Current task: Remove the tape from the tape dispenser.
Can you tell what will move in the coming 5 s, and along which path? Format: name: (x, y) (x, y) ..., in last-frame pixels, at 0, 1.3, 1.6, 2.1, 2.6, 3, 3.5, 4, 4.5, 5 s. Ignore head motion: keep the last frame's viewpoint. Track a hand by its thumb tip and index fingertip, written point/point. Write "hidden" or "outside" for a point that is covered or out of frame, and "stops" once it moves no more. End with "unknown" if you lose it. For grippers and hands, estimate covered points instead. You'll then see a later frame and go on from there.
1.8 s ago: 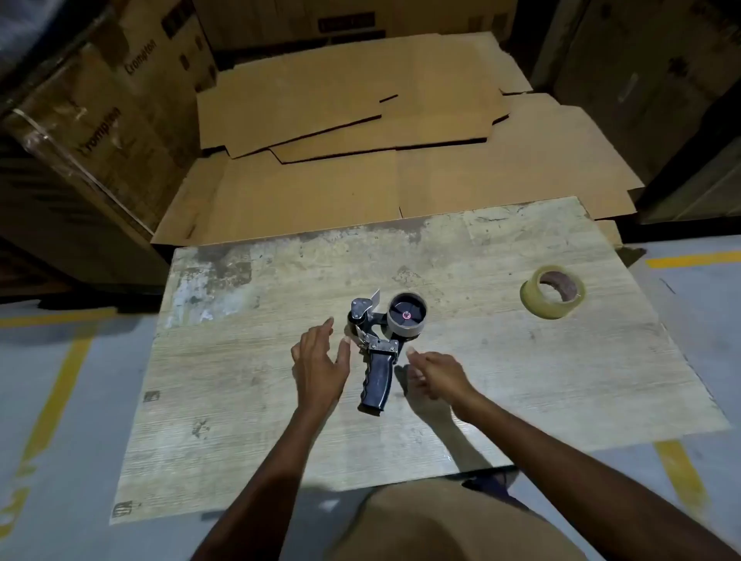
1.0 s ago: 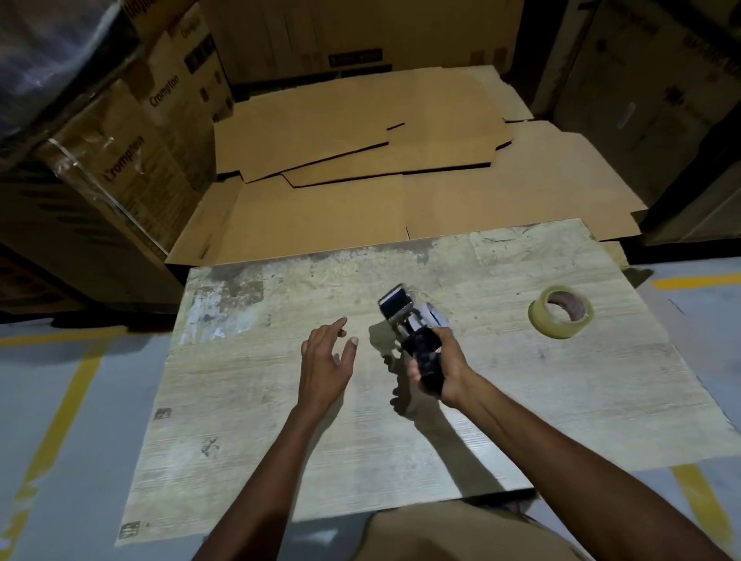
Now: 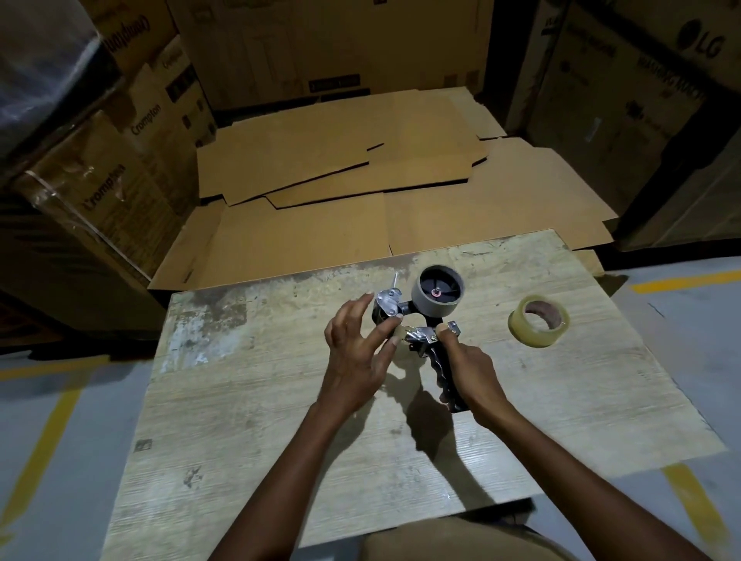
black handheld tape dispenser: (426, 334) (400, 369) (395, 372) (390, 370) (397, 372) (398, 371) (395, 362) stops
empty cardboard tape core: (438, 290) (424, 339) (430, 354) (430, 378) (429, 379) (433, 377) (428, 363) (429, 368) stops
left hand: (393, 339)/(394, 318) (426, 392)/(367, 347) (400, 399)/(378, 342) (378, 378)/(370, 358) (410, 332)/(383, 360) (406, 330)/(380, 353) (401, 319)/(377, 357) (402, 320)/(383, 354) stops
right hand: (441, 326)/(436, 366) (454, 364)/(461, 346) (423, 378)/(434, 330) (426, 400)/(425, 347) (422, 400)/(427, 358) (420, 393)/(438, 363) (405, 382)/(435, 351) (413, 384)/(434, 351) (420, 389)/(432, 354) (440, 356)/(442, 353)

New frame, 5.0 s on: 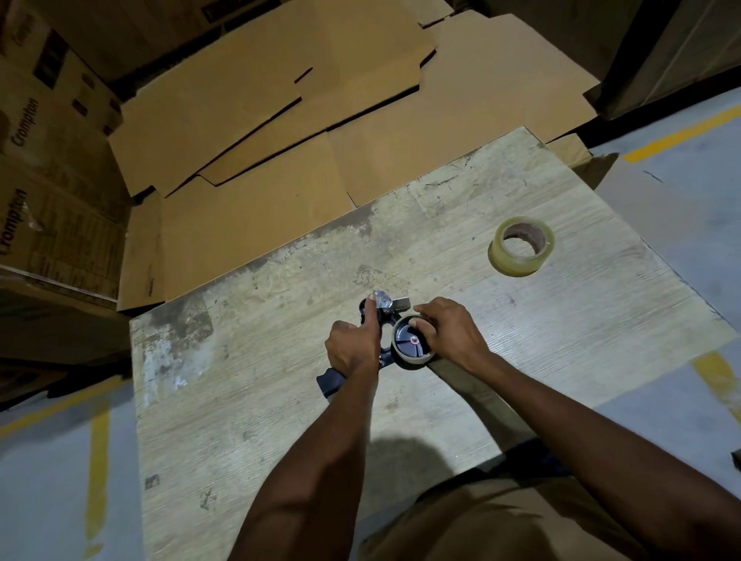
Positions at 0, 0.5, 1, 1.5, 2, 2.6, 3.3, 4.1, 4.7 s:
right hand: (418, 321)/(421, 315) (430, 338)/(424, 329) (407, 371)/(404, 356) (417, 368)/(410, 357) (423, 365)/(418, 357) (416, 314)/(421, 311) (423, 318)/(425, 317) (416, 358)/(411, 355) (427, 366)/(423, 351)

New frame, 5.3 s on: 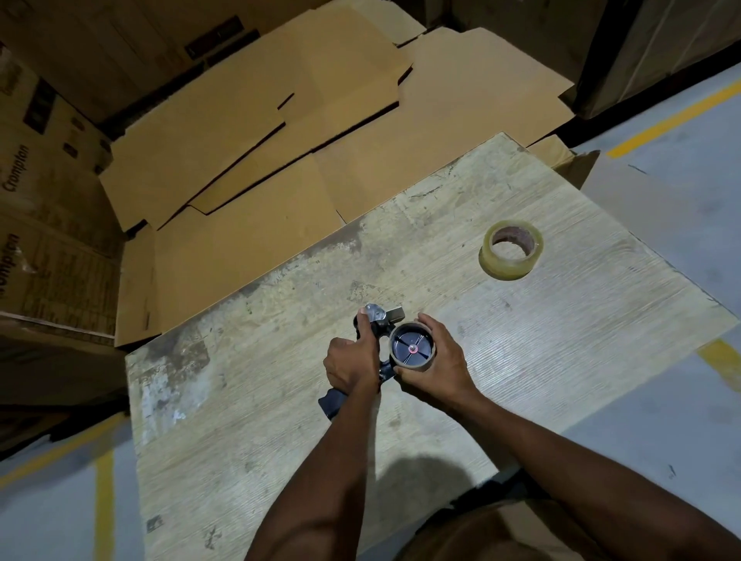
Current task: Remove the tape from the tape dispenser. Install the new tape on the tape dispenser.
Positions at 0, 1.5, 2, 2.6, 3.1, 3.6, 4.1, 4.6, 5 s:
black handheld tape dispenser: (377, 357) (375, 359) (380, 358) (378, 359) (380, 360) (378, 358) (376, 359) (373, 364) (365, 368)
empty cardboard tape core: (412, 346) (409, 346) (438, 307) (530, 295) (535, 313) stops
yellowish roll of clear packing tape: (512, 249) (512, 249) (512, 249) (512, 249) (512, 249) (508, 246) (469, 263) (440, 323) (406, 345)
left hand: (361, 310)/(357, 350) (369, 305)/(358, 347) (373, 301)/(363, 346) (364, 308)/(357, 351) (363, 309)/(357, 351) (357, 308)/(355, 351) (355, 310)/(355, 352) (356, 314)/(357, 359) (348, 330)/(348, 348)
right hand: (396, 370)/(418, 315) (391, 365)/(402, 321) (421, 333)/(437, 279) (499, 310)/(550, 282) (505, 323)/(562, 284) (487, 271)/(530, 205) (455, 289)/(480, 237) (442, 360)/(445, 285) (418, 386)/(398, 308)

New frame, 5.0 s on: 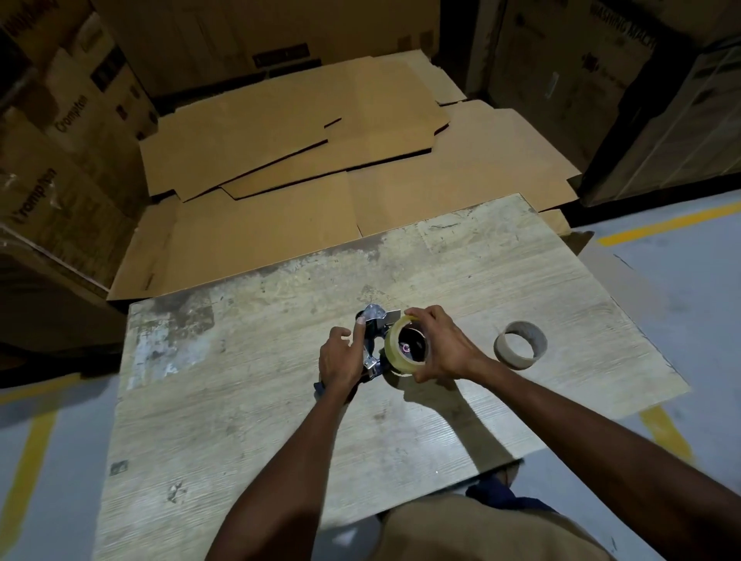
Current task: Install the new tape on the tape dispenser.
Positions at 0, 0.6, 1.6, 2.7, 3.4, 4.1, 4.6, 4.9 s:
black handheld tape dispenser: (366, 357) (365, 354) (368, 352) (368, 350) (368, 349) (373, 370) (372, 375) (380, 368)
left hand: (361, 318)/(353, 338) (381, 332)/(364, 340) (388, 343)/(369, 346) (391, 341)/(364, 342) (391, 343)/(361, 342) (352, 332)/(362, 356) (335, 353)/(332, 360) (335, 338)/(333, 335)
right hand: (412, 381)/(408, 310) (413, 370)/(405, 304) (424, 318)/(432, 321) (430, 333)/(436, 333) (427, 336)/(435, 337) (417, 336)/(418, 345) (375, 367)/(365, 393) (387, 354)/(371, 386)

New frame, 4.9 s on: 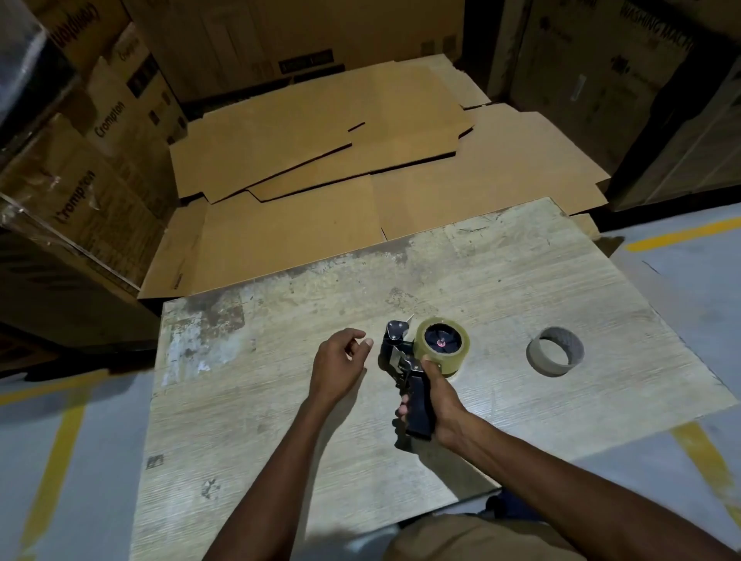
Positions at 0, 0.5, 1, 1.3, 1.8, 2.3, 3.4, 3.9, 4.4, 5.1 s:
black handheld tape dispenser: (413, 370) (433, 344) (435, 332) (433, 324) (425, 340) (420, 355) (440, 359) (439, 359) (441, 360) (446, 360)
yellowish roll of clear packing tape: (441, 345) (446, 317) (448, 302) (453, 291) (450, 311) (446, 326) (449, 322) stops
left hand: (369, 340)/(366, 336) (402, 312)/(408, 295) (415, 313)/(413, 310) (409, 313)/(409, 312) (376, 325)/(377, 310) (380, 348)/(382, 329) (437, 343)/(424, 341) (421, 337)/(422, 340) (429, 341)/(426, 342) (434, 345)/(429, 344)
right hand: (420, 357)/(403, 388) (450, 321)/(421, 359) (448, 315)/(425, 354) (447, 306)/(429, 347) (438, 327)/(423, 376) (429, 350)/(414, 386) (448, 350)/(443, 387) (448, 349)/(443, 384) (445, 348)/(444, 384) (450, 348)/(451, 383)

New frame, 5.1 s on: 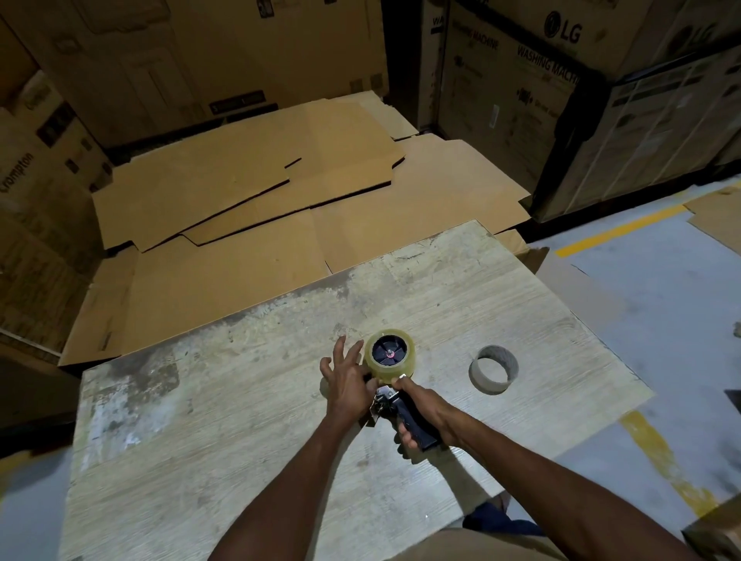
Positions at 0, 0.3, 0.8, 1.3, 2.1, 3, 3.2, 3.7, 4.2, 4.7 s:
black handheld tape dispenser: (390, 396) (391, 395) (394, 401) (406, 392) (422, 369) (417, 380) (422, 380) (424, 372) (424, 363) (423, 363)
yellowish roll of clear packing tape: (390, 355) (390, 355) (390, 358) (403, 355) (412, 345) (404, 361) (408, 363) (410, 362) stops
left hand: (379, 380)/(375, 380) (373, 381)/(378, 378) (371, 388)/(373, 387) (385, 379)/(389, 380) (372, 368)/(378, 372) (347, 355)/(342, 360) (355, 353)/(355, 360) (356, 346)/(361, 352) (359, 336)/(366, 340) (361, 337)/(368, 344)
right hand: (391, 383)/(398, 418) (394, 382)/(399, 417) (398, 386)/(403, 423) (414, 374)/(414, 411) (432, 353)/(431, 389) (425, 364)/(433, 403) (432, 363)/(439, 403) (438, 344)/(437, 381) (429, 348)/(440, 363) (415, 349)/(445, 388)

